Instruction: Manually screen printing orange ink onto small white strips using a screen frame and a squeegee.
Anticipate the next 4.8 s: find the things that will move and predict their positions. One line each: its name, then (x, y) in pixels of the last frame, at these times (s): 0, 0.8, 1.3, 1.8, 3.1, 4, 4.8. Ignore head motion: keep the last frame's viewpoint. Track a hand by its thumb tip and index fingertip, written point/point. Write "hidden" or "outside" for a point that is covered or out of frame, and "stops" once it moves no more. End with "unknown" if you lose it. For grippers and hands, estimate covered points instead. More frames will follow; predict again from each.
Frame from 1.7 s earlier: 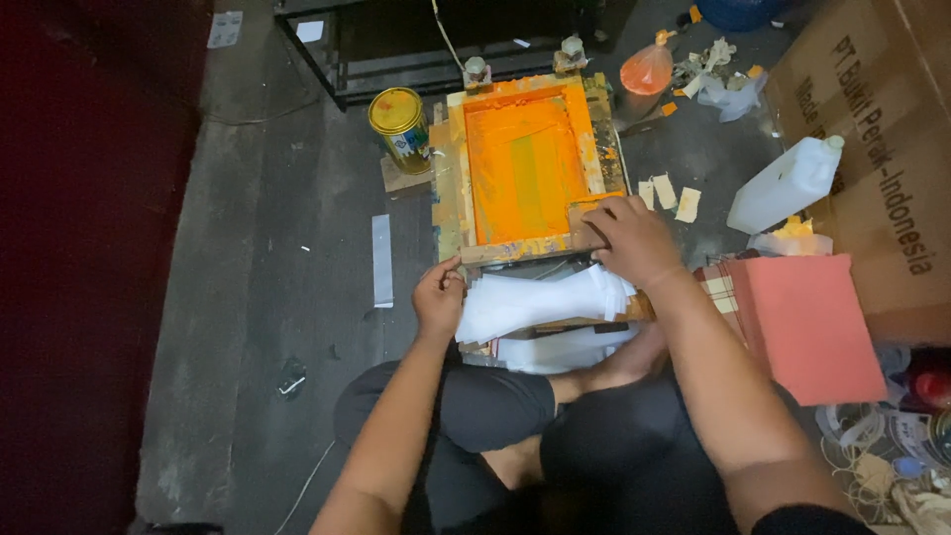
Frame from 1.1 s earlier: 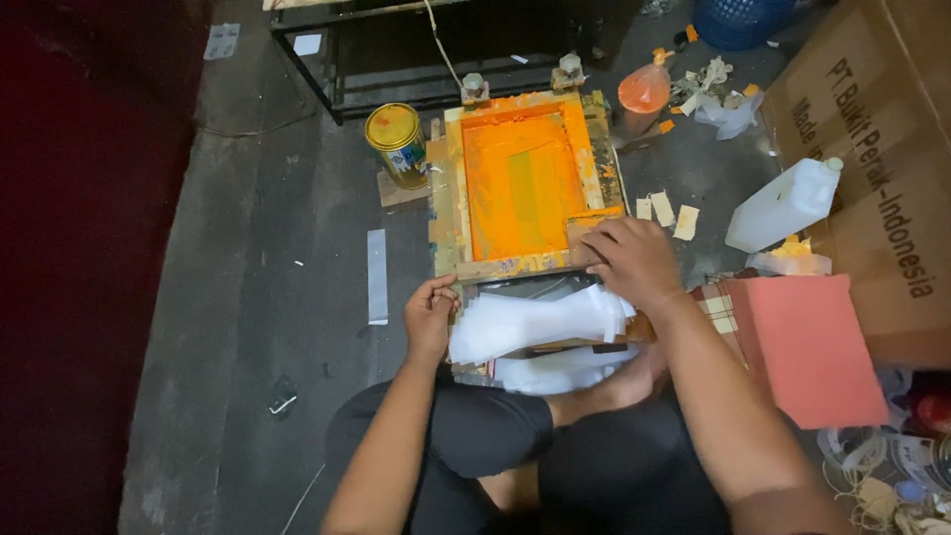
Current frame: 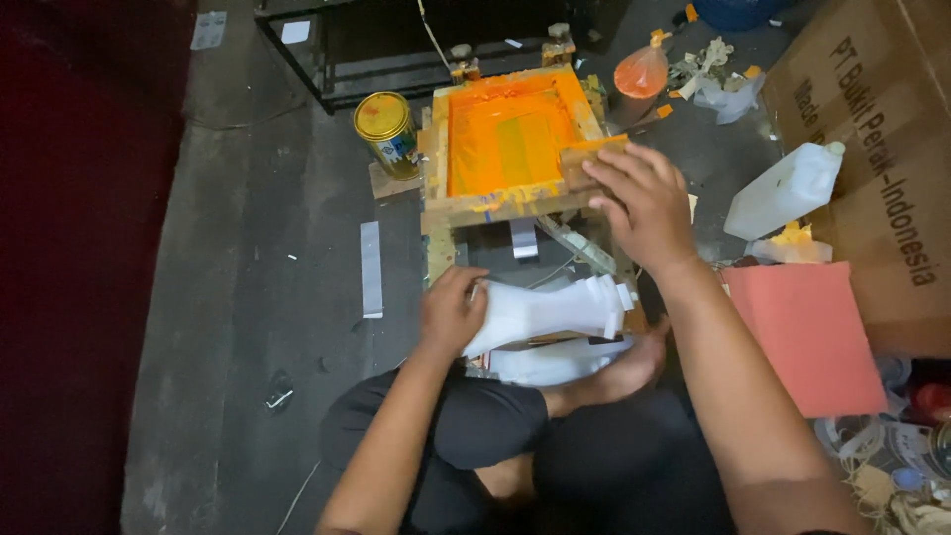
wooden screen printing frame with orange ink: (513, 140) (500, 113) (508, 109) (506, 114) (517, 156) (513, 164) (513, 164)
wooden squeegee: (594, 162) (582, 104) (592, 106) (592, 111) (594, 200) (585, 213) (585, 213)
translucent white strip: (523, 235) (514, 200) (534, 205) (528, 213) (517, 305) (493, 290) (496, 291)
left hand: (484, 288)/(488, 276) (521, 262)/(524, 236) (522, 269)/(518, 261) (506, 267)/(491, 238) (456, 336)/(458, 323) (449, 334)/(448, 323) (445, 335)/(443, 319)
right hand: (590, 197)/(586, 166) (595, 137)/(577, 94) (602, 138)/(584, 95) (602, 145)/(585, 101) (589, 232)/(581, 208) (553, 248)/(546, 233) (544, 252)/(540, 240)

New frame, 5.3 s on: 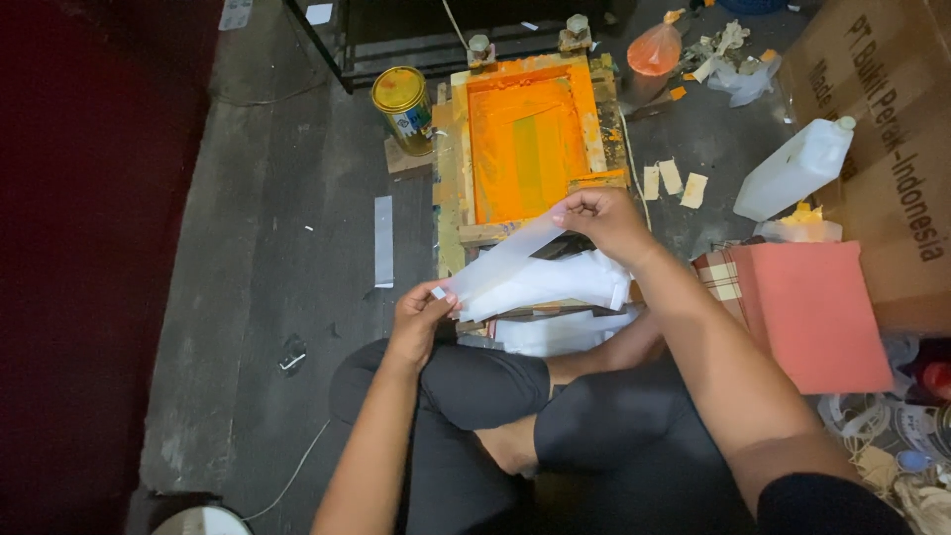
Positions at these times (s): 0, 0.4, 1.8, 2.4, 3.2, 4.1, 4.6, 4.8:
translucent white strip: (502, 259) (497, 254) (376, 231) (370, 236) (382, 238) (383, 251) stops
stack of white strips: (545, 284) (545, 284) (545, 284) (545, 284) (545, 284) (537, 284) (525, 288) (530, 289)
left hand: (455, 299)/(451, 283) (445, 291)/(439, 282) (370, 282)/(363, 268) (396, 277)/(385, 277) (390, 279)/(376, 274) (515, 320)/(503, 274) (517, 327)/(501, 264) (520, 331)/(519, 258)
right hand: (558, 221)/(555, 214) (558, 222)/(555, 215) (390, 206)/(378, 193) (385, 238)/(364, 207) (420, 246)/(402, 222) (584, 289)/(579, 275) (564, 318)/(543, 268) (571, 310)/(547, 260)

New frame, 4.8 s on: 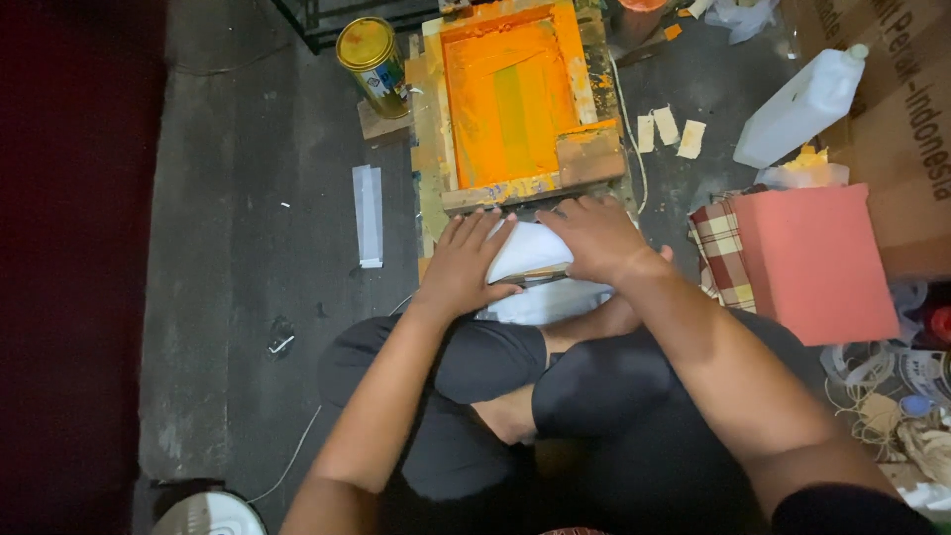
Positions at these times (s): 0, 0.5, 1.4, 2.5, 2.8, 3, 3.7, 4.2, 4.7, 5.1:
translucent white strip: hidden hidden hidden hidden hidden hidden (504, 221) (487, 225) (485, 229) (452, 238)
left hand: (519, 293)/(514, 217) (509, 283)/(515, 214) (498, 271)/(505, 235) (496, 265)/(500, 255) (496, 261)/(501, 253) (495, 259)/(502, 246) (443, 226)/(449, 213) (435, 222)/(404, 190) (494, 269)/(481, 245) (469, 278)/(451, 236)
right hand: (572, 268)/(544, 216) (577, 269)/(551, 227) (579, 257)/(554, 233) (558, 251)/(563, 250) (559, 252)/(559, 247) (560, 247)/(564, 242) (564, 213)/(559, 212) (555, 226)/(547, 223) (518, 251)/(511, 242) (551, 210)/(544, 195)

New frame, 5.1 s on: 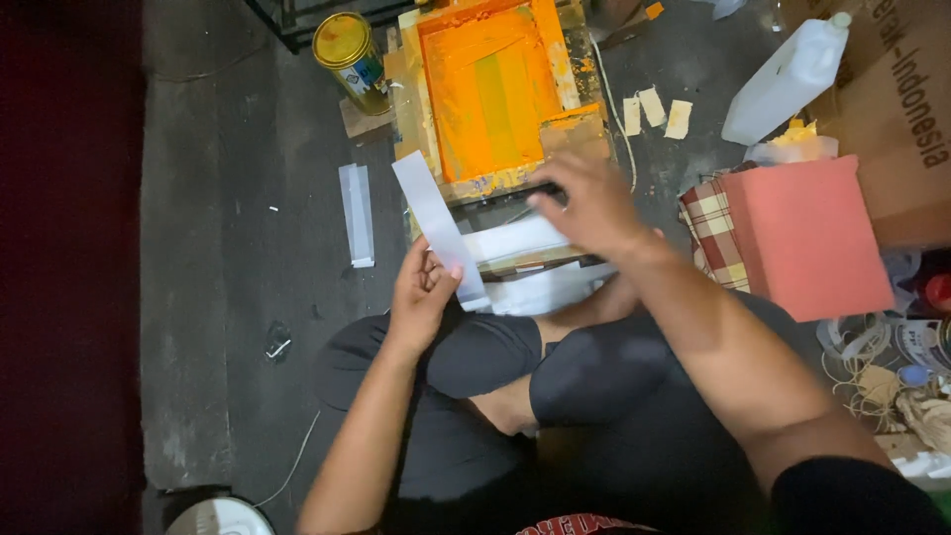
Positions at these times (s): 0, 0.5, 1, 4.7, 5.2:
wooden screen printing frame with orange ink: (489, 92) (489, 92) (485, 84) hidden outside
translucent white strip: (440, 230) (434, 225) (436, 222) (476, 105) (479, 113)
left hand: (459, 270)/(438, 229) (456, 268)/(428, 228) (460, 267)/(434, 228) (509, 191)/(495, 165) (442, 153)/(427, 123)
right hand: (538, 197)/(529, 182) (558, 181)/(549, 149) (556, 175)/(543, 133) unknown

